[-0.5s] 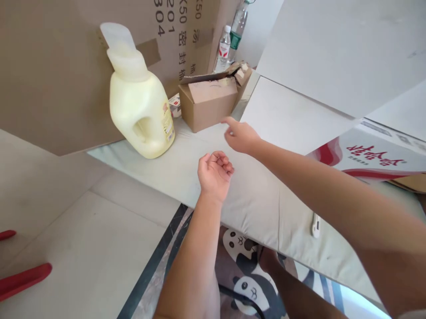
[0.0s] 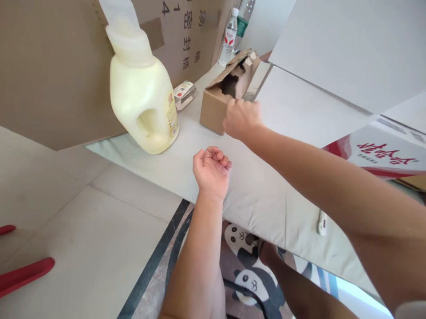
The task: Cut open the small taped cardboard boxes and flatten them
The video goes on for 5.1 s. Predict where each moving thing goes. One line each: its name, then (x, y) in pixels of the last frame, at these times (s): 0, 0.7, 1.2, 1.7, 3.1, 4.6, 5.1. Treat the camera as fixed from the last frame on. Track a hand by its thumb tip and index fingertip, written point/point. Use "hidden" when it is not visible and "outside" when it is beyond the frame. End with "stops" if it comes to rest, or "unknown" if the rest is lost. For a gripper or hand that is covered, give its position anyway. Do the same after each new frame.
small brown cardboard box: (223, 99) (321, 221) (303, 213) (318, 179) (297, 210) (330, 239) (331, 238)
white utility knife: (323, 222) (323, 222) (323, 222) (323, 222) (330, 204) (407, 255) outside
left hand: (203, 150)/(213, 153) (285, 166)/(290, 173) (287, 189)/(294, 188) unknown
right hand: (223, 118)/(228, 110) (358, 228)/(391, 222) (376, 241)/(355, 215) (367, 248)/(339, 211) (332, 220)/(326, 212) outside/(393, 240) (408, 244)/(408, 244)

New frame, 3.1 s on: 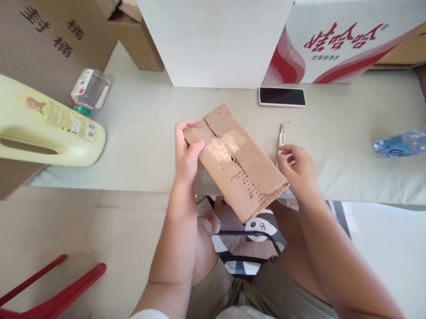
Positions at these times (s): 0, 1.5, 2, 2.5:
small brown cardboard box: (236, 162) (265, 179) stops
white utility knife: (282, 140) (318, 169) (336, 169) (337, 169)
left hand: (204, 140)/(195, 125) (238, 145)/(231, 131) stops
right hand: (276, 158)/(275, 150) (315, 159)/(291, 161) (296, 161)/(302, 160) (306, 163)/(287, 160)

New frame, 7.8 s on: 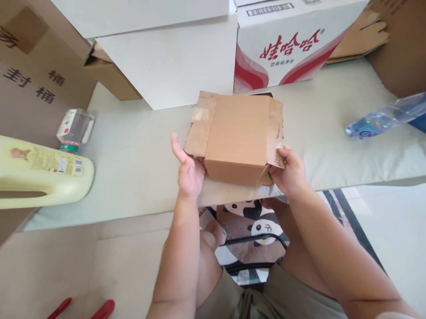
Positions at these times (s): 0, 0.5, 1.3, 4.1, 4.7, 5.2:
small brown cardboard box: (236, 137) (243, 142) (229, 141) (220, 151) outside (349, 39)
left hand: (188, 156)/(173, 130) (187, 147)/(202, 139) (191, 151)/(188, 144) (147, 150)/(160, 140) (147, 153)/(158, 147) (148, 148)/(161, 148)
right hand: (276, 149)/(275, 146) (282, 149)/(279, 144) (273, 157)/(286, 126) (281, 153)/(272, 150) outside unknown

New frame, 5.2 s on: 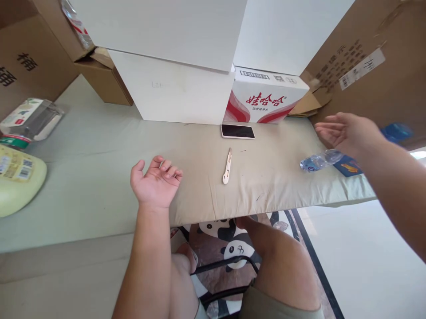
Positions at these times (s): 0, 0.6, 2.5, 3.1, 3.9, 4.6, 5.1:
small brown cardboard box with torn tape strip: (105, 79) (105, 79) (105, 79) (112, 82) (189, 164) (202, 179) (157, 140)
left hand: (141, 159)/(156, 161) (137, 160)/(153, 164) (113, 167)/(124, 146) (97, 170)/(107, 155) (62, 186)/(64, 173) (162, 163)/(170, 157) unknown

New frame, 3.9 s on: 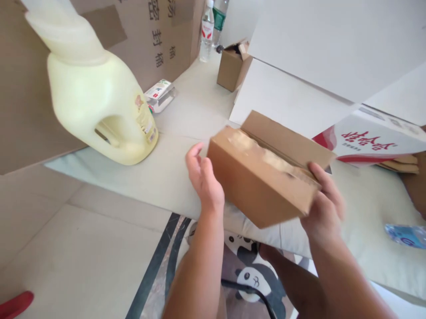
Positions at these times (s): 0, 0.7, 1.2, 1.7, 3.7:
small brown cardboard box with torn tape strip: (266, 173) (278, 194) (293, 148) (311, 184) (267, 189)
left hand: (202, 158)/(201, 146) (268, 166)/(279, 163) unknown
right hand: (307, 187)/(309, 165) (373, 226)/(358, 202) (378, 258)/(346, 210) (414, 246)/(378, 205) outside/(409, 248)

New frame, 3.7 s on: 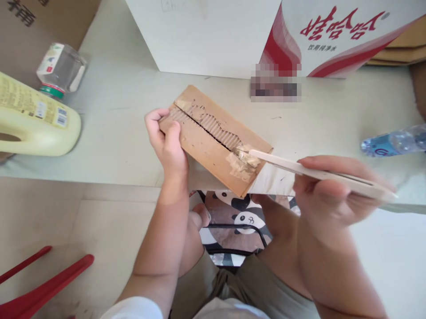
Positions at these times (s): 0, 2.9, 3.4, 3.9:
small brown cardboard box with torn tape strip: (216, 144) (214, 147) (187, 152) (225, 133)
white utility knife: (313, 173) (346, 176) (251, 151) hidden
left hand: (174, 118)/(166, 115) (170, 122)/(161, 116) (126, 125)/(133, 130) (197, 123)/(192, 123)
right hand: (324, 183)/(295, 166) (380, 164)/(329, 165) (254, 160)/(244, 147) (246, 168)/(253, 132)

